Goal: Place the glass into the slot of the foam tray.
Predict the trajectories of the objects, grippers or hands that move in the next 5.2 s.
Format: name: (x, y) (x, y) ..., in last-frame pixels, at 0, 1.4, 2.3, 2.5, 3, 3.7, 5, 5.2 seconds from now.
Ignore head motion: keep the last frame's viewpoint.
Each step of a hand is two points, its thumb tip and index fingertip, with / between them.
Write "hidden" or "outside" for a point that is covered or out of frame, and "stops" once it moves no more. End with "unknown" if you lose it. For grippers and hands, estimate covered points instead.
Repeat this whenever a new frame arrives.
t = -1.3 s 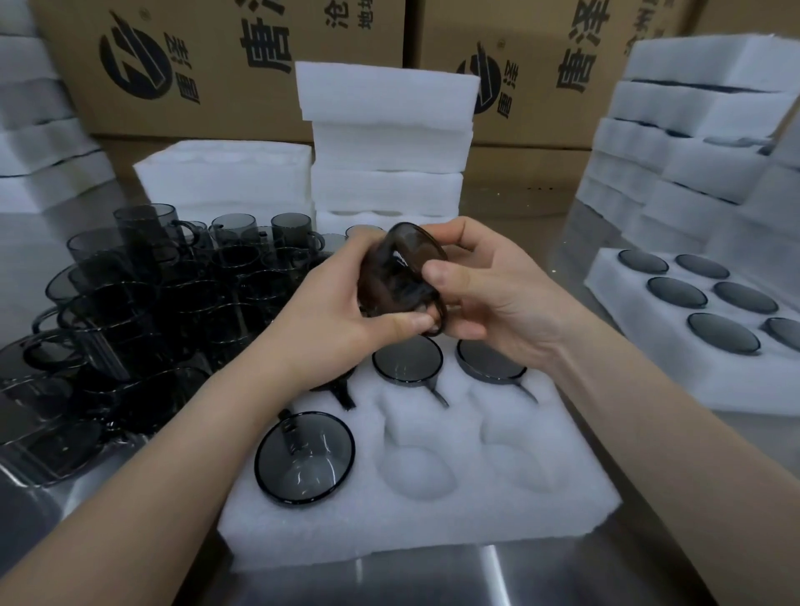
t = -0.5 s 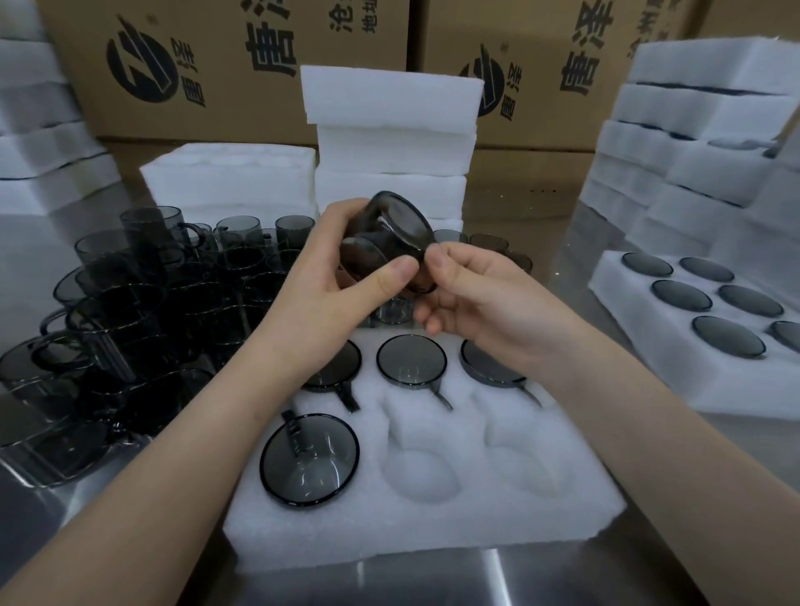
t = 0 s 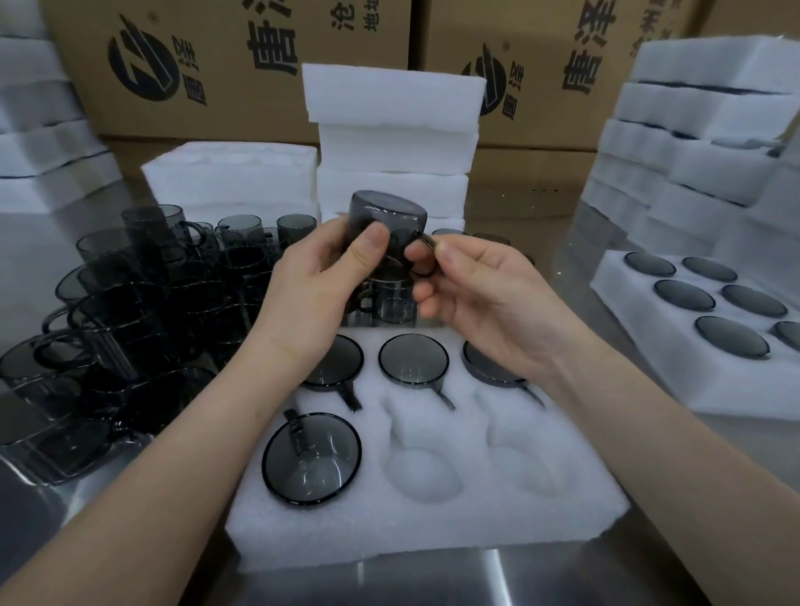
smoked glass mug: (386, 232) (398, 255) (425, 269) (426, 261) (421, 266) (431, 276) (464, 289) (450, 291)
left hand: (381, 228)/(395, 240) (405, 231)/(392, 266) (406, 246)/(426, 224) (411, 247)/(418, 220) (459, 309)/(433, 231) (453, 319)/(443, 237) (454, 334)/(477, 246) (449, 339)/(478, 236)
right hand: (430, 250)/(406, 254) (421, 246)/(414, 253) (418, 252)/(406, 212) (422, 251)/(429, 222) (446, 224)/(410, 220) (459, 203)/(403, 244) (486, 217)/(460, 268) (475, 201)/(423, 250)

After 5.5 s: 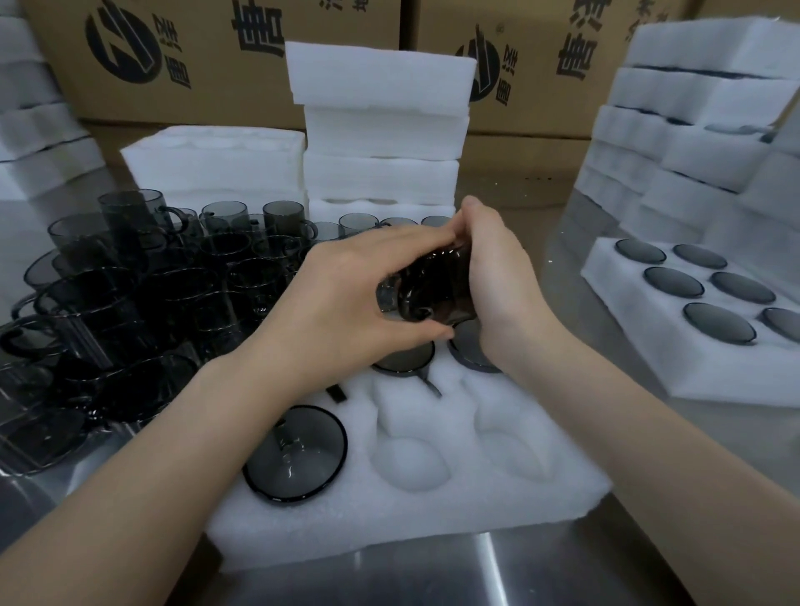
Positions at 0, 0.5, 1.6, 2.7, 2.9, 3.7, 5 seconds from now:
smoked glass mug: (438, 284) (460, 284) (455, 279) (461, 252) (440, 217) (438, 330) (417, 443)
left hand: (448, 331)/(458, 220) (451, 348)/(475, 235) (439, 317)/(454, 225) (464, 312)/(422, 229) (444, 287)/(406, 199) (346, 194)/(390, 244) (381, 282)/(366, 315)
right hand: (460, 200)/(435, 247) (464, 211)/(450, 243) (453, 203)/(445, 241) (438, 233)/(429, 254) (427, 212)/(402, 218) (385, 303)/(418, 290) (391, 288)/(378, 261)

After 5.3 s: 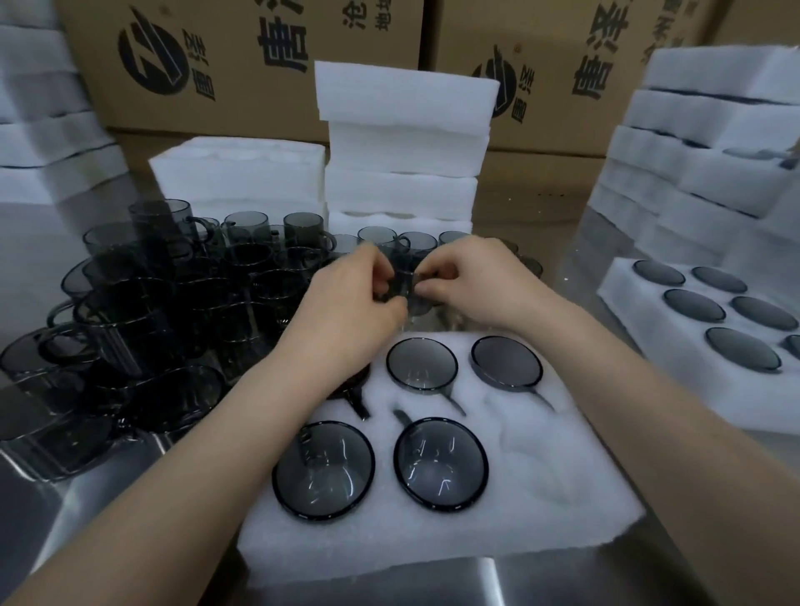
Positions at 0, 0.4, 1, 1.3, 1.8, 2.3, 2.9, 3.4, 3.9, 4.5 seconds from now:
smoked glass mug: (401, 285) (386, 270) (425, 279) (400, 250) (421, 287) (407, 252) (432, 272) (427, 267) (397, 234) (395, 229)
left hand: (400, 294)/(392, 282) (417, 295)/(381, 243) (442, 325)/(438, 244) (425, 294)/(407, 228) (432, 333)/(420, 265) (427, 278)/(407, 226) (433, 310)/(435, 231) (430, 290)/(432, 230) (409, 250)/(395, 206) (392, 225)/(403, 226)
right hand: (415, 286)/(409, 285) (398, 275)/(395, 245) (434, 222)/(456, 260) (430, 253)/(412, 228) (406, 244)/(443, 265) (437, 230)/(416, 218) (453, 224)/(453, 245) (446, 254)/(442, 247) (434, 227)/(419, 266) (440, 235)/(424, 249)

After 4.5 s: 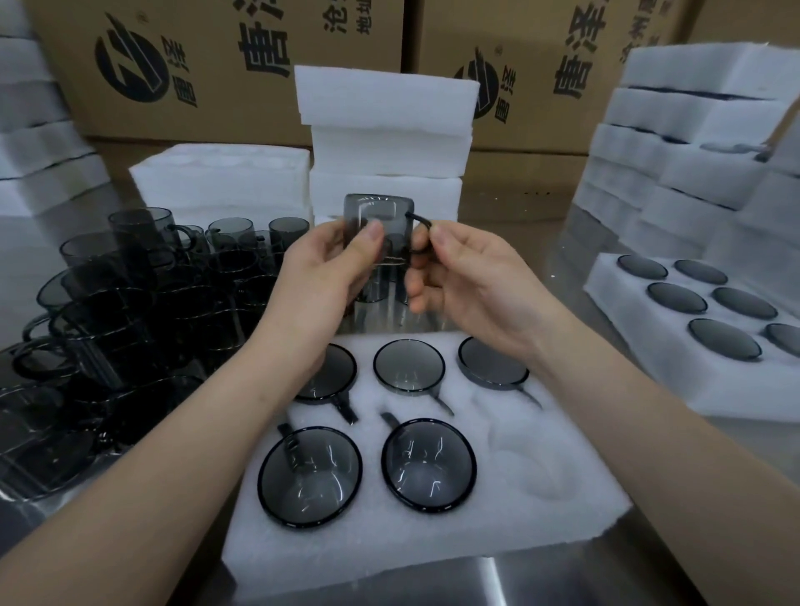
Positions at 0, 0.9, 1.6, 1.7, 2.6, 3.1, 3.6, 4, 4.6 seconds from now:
smoked glass mug: (379, 231) (390, 239) (401, 248) (406, 248) (409, 237) (411, 248) (414, 247) (416, 259) (417, 259)
left hand: (375, 227)/(387, 228) (406, 265)/(394, 221) (396, 229)/(416, 244) (400, 234)/(417, 249) (408, 234)/(391, 211) (445, 281)/(420, 207) (416, 294)/(409, 208) (428, 307)/(421, 207) (454, 307)/(413, 181)
right hand: (424, 236)/(408, 251) (421, 209)/(439, 281) (418, 217)/(403, 241) (421, 214)/(409, 241) (433, 214)/(413, 218) (428, 216)/(407, 220) (433, 205)/(382, 233) (435, 211)/(401, 239) (420, 231)/(389, 221)

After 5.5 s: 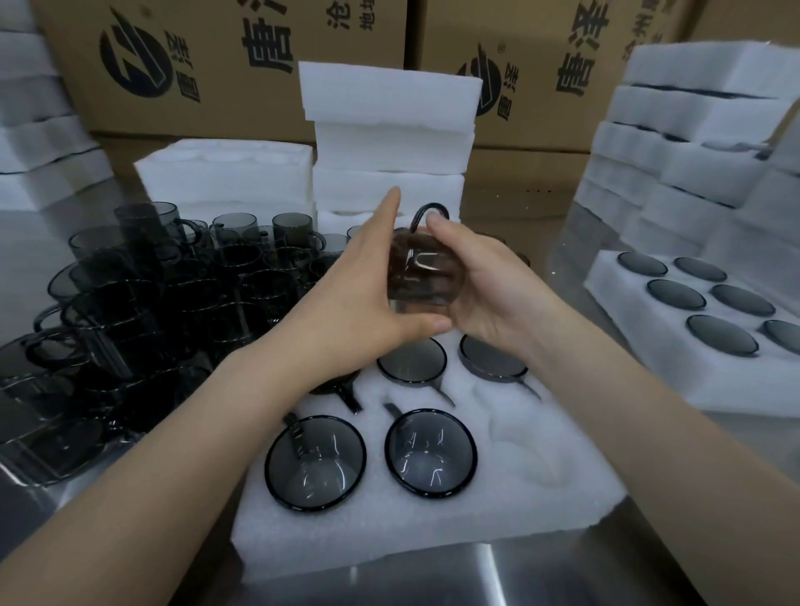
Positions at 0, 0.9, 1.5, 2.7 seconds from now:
smoked glass mug: (424, 265) (512, 351) (502, 369) hidden
white foam tray: (425, 437) (424, 397) (425, 397) (428, 414)
left hand: (455, 322)/(401, 186) (419, 352)/(419, 304) (427, 351)/(421, 309) (397, 288)/(418, 310)
right hand: (422, 216)/(399, 238) (465, 325)/(471, 299) (461, 376)/(442, 337) (462, 522)/(460, 456)

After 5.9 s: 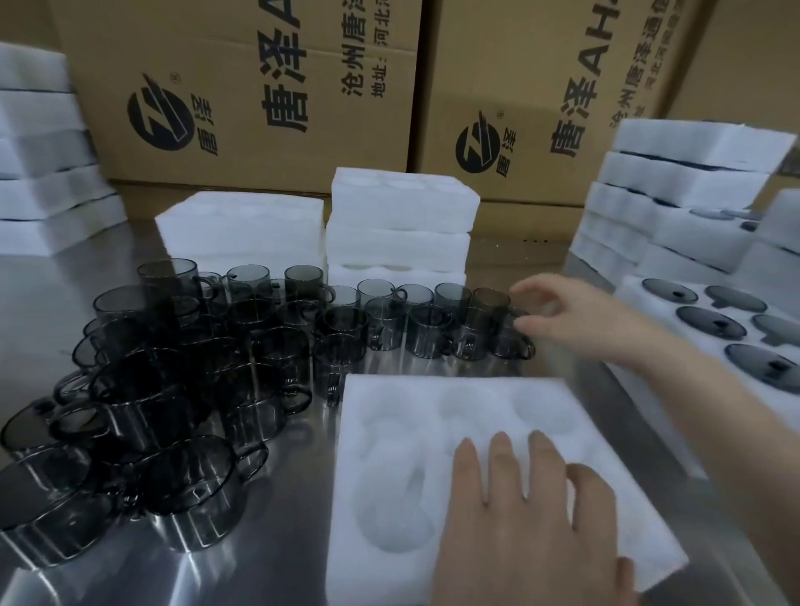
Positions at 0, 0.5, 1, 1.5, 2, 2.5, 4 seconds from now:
smoked glass mug: (512, 334) (519, 333) (469, 313) (441, 321) (441, 319) (446, 326) (438, 342)

